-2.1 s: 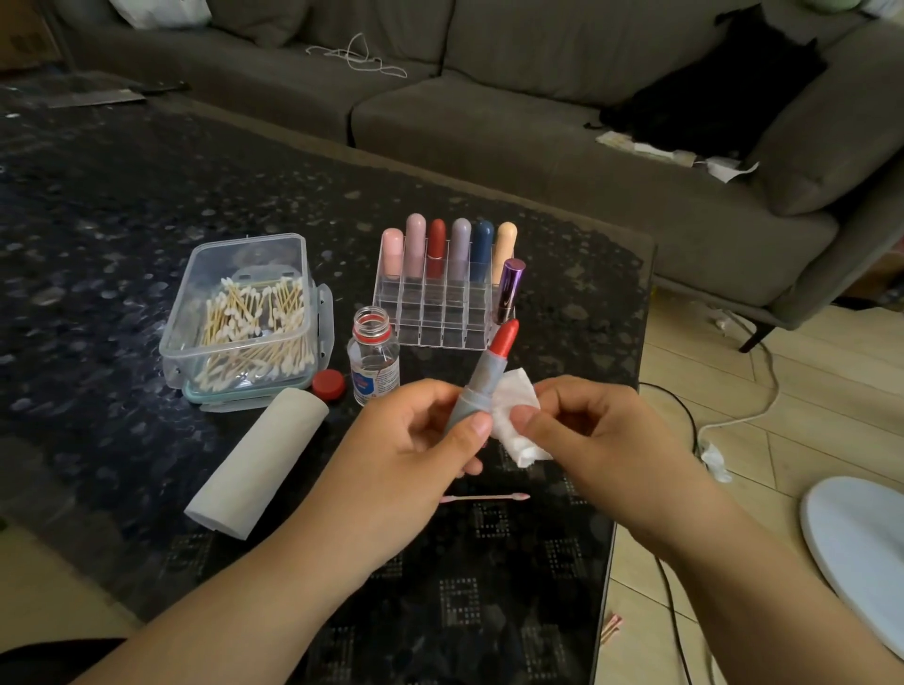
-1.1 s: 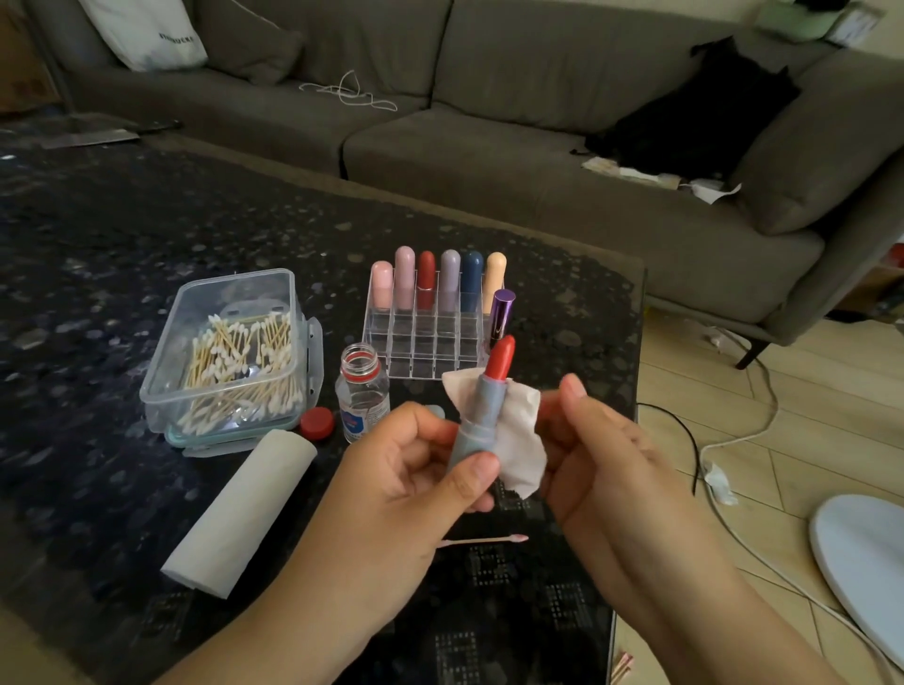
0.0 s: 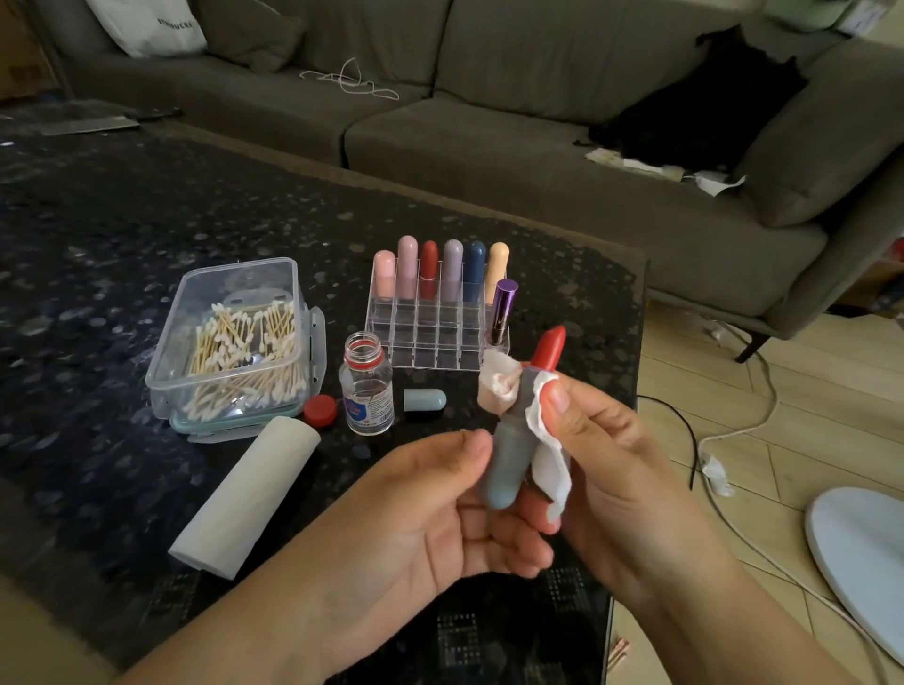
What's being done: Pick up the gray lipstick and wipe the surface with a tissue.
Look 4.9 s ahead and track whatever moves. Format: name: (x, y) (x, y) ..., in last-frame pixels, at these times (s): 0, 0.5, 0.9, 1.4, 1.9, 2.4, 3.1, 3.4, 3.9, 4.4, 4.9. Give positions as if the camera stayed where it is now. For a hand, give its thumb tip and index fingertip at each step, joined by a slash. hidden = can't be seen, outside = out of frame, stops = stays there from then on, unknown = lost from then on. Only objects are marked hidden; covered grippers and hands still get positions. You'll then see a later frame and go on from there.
gray lipstick with red tip: (523, 419) (513, 407) (502, 407) (510, 401) (515, 395) (519, 392) (513, 387) (501, 393) (480, 407) (489, 426) (487, 429)
crumpled white tissue: (534, 422) (532, 426) (521, 426) (522, 422) (526, 420) (527, 417) (523, 421) (521, 429) (528, 448) (575, 454) (582, 465)
left hand: (521, 435)/(559, 475) (532, 444)/(521, 454) (540, 467)/(490, 452) (537, 459)/(491, 448) (539, 454)/(500, 450) (507, 457)/(507, 448) (514, 451)/(528, 414) (514, 444)/(521, 446) (496, 455)/(496, 434) (493, 455)/(483, 435) (496, 461)/(479, 444)
right hand: (540, 393)/(471, 419) (514, 382)/(474, 404) (516, 382)/(468, 388) (529, 399)/(477, 392) (530, 385)/(473, 405) (532, 386)/(484, 420) (530, 378)/(475, 389) (517, 397)/(473, 401) (510, 411)/(501, 431) (562, 419)/(566, 436) (566, 432)/(565, 445)

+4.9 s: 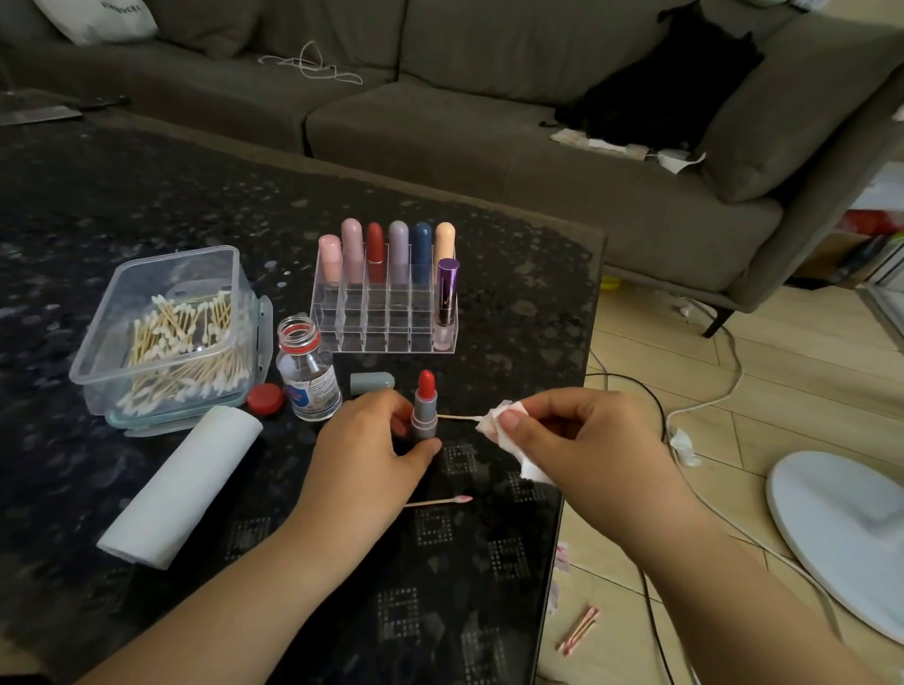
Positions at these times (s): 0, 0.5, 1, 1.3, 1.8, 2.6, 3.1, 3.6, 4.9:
crumpled white tissue: (513, 436) (509, 437) (507, 435) (496, 438) (490, 438) (425, 449) (425, 446) (426, 443) (434, 441)
gray lipstick cap: (373, 381) (373, 381) (373, 381) (377, 394) (329, 402) (340, 445) (363, 449) (350, 462) (361, 458)
left hand: (441, 439)/(422, 423) (444, 438)/(420, 419) (360, 409)/(369, 342) (372, 399)/(372, 363) (360, 416)/(361, 386) (364, 467)/(381, 445) (337, 432)/(388, 459) (357, 455)/(382, 480) (350, 418)/(388, 446)
right hand: (498, 405)/(494, 417) (493, 405)/(487, 415) (495, 404)/(488, 415) (480, 409)/(479, 418) (484, 402)/(464, 423) (394, 448)/(378, 448) (380, 455)/(403, 437) (371, 460)/(380, 469) (388, 453)/(384, 460)

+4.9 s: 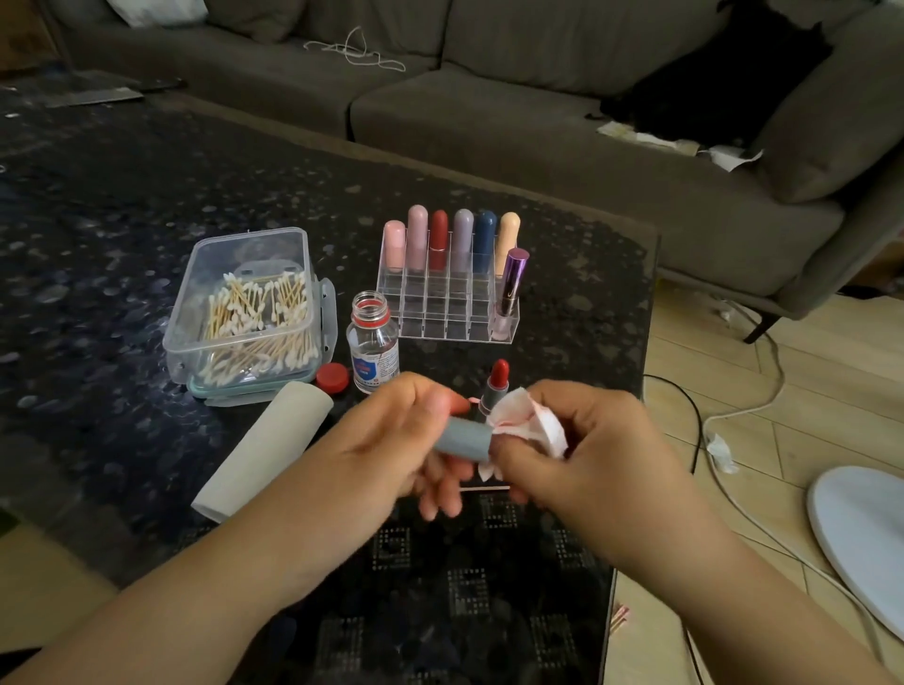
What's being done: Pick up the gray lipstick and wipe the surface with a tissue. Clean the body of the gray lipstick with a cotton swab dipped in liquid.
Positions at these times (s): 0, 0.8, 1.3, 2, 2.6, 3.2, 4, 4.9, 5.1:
crumpled white tissue: (525, 427) (529, 430) (613, 397) (528, 370) (537, 380) stops
gray lipstick cap: (463, 438) (463, 440) (410, 414) (426, 428) (429, 430) (429, 430) (429, 430) (429, 430) hidden
wooden cotton swab: (476, 401) (476, 401) (476, 401) (508, 404) (530, 325) (441, 285) (453, 319) (572, 309) (598, 309)
small clear bottle with blue label: (373, 345) (373, 345) (373, 345) (373, 345) (375, 344) (392, 327) (419, 320) (402, 347) (392, 338)
left hand: (460, 397)/(480, 429) (481, 437)/(489, 441) (422, 423)/(426, 392) (436, 420)/(442, 389) (386, 348)/(338, 307) (412, 347)/(394, 301) (416, 352)/(429, 290) (418, 349)/(393, 293) (465, 407)/(482, 356)
right hand: (480, 436)/(479, 442) (486, 439)/(489, 451) (577, 382)/(590, 386) (505, 395)/(500, 381) (531, 335)/(527, 343) (467, 283)/(450, 291) (463, 330)/(449, 313) (592, 314)/(587, 324) (613, 315)/(606, 325)

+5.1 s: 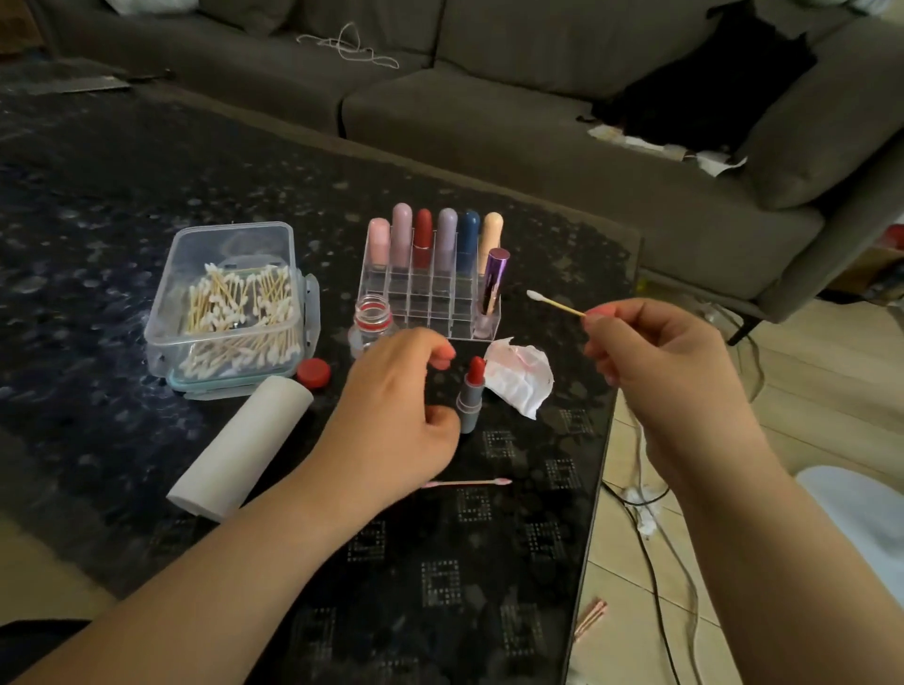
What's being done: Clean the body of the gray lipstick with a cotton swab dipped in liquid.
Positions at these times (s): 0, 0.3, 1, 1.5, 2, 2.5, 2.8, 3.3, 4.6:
gray lipstick with red tip: (470, 395) (470, 395) (444, 326) (429, 329) (426, 319) (431, 324) stops
wooden cotton swab: (566, 308) (571, 309) (540, 308) (510, 310) (516, 304) (515, 304) (522, 306) stops
left hand: (441, 403)/(458, 353) (496, 416)/(475, 369) (448, 357)/(462, 329) (431, 339)/(459, 342) (426, 350)/(467, 359) (427, 355)/(467, 358) (425, 358)/(467, 361) (437, 366)/(463, 361) (453, 357)/(470, 348)
right hand: (586, 315)/(578, 324) (590, 313)/(585, 323) (552, 316)/(548, 317) (527, 317)/(514, 319) (535, 308)/(520, 311) (531, 308)/(517, 316) (537, 306)/(527, 323) (534, 307)/(526, 318) (540, 307)/(532, 321)

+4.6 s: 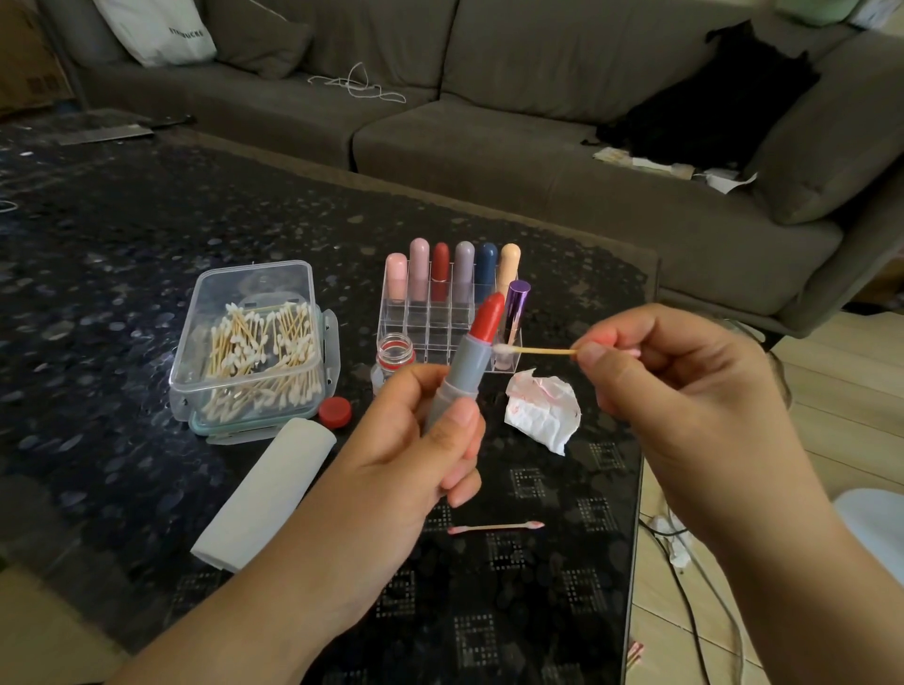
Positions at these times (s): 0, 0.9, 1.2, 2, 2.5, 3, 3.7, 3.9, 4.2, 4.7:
wooden cotton swab: (562, 352) (567, 352) (568, 348) (568, 349) (570, 347) (544, 369) (544, 366) (546, 355) stops
left hand: (489, 408)/(505, 396) (470, 415)/(484, 396) (468, 408)/(505, 408) (494, 424)/(488, 398) (451, 389)/(520, 420) (451, 385)/(519, 415) (459, 392)/(503, 417) (461, 397)/(506, 419) (466, 400)/(497, 425) (467, 397)/(496, 424)
right hand: (576, 352)/(569, 367) (580, 349)/(577, 374) (582, 346)/(574, 365) (584, 346)/(575, 368) (584, 345)/(574, 367) (556, 372)/(551, 381) (553, 369)/(557, 388) (554, 360)/(556, 375) (557, 358)/(562, 374) (563, 360)/(556, 375)

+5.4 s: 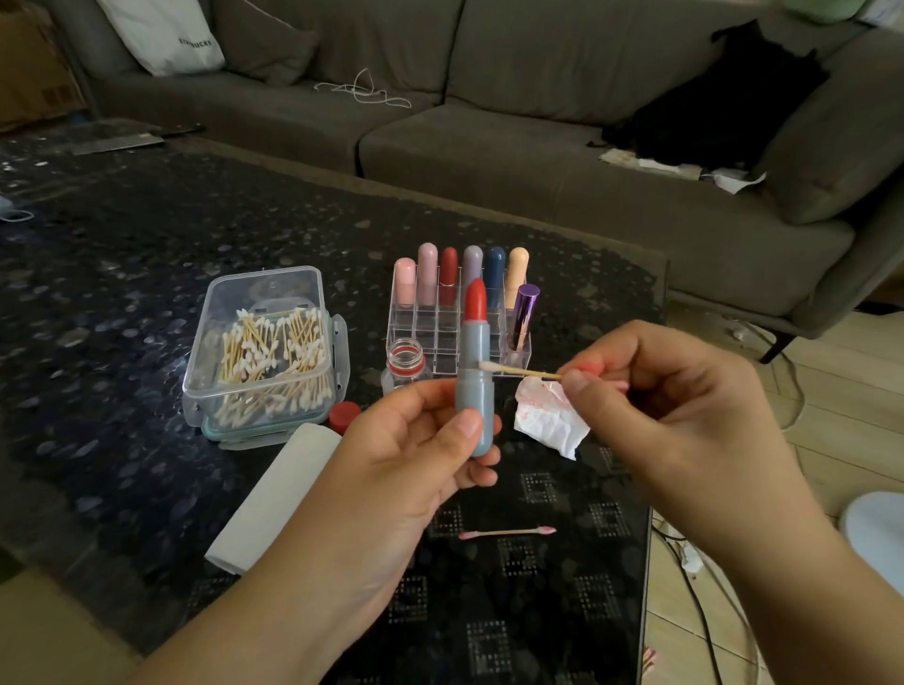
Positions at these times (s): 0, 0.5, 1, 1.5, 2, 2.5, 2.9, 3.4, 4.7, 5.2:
gray lipstick with red tip: (476, 367) (492, 375) (489, 376) (477, 379) (477, 376) (482, 376) (483, 380) (479, 382) (471, 391) (477, 384)
wooden cotton swab: (551, 376) (561, 354) (563, 367) (543, 389) (559, 365) (561, 362) (559, 360) (540, 386) (530, 396) (533, 395)
left hand: (481, 432)/(495, 396) (494, 417)/(524, 402) (499, 440)/(508, 416) (511, 410)/(516, 407) (461, 404)/(507, 400) (465, 408)/(506, 404) (488, 416)/(501, 406) (479, 392)/(511, 412) (451, 403)/(481, 404) (474, 419)/(501, 406)
right hand: (552, 382)/(562, 394) (569, 364)/(567, 372) (567, 376)/(576, 384) (548, 397)/(556, 410) (564, 373)/(569, 385) (570, 371)/(573, 385) (564, 372)/(571, 392) (544, 397)/(551, 412) (533, 406)/(541, 419) (543, 401)/(545, 417)

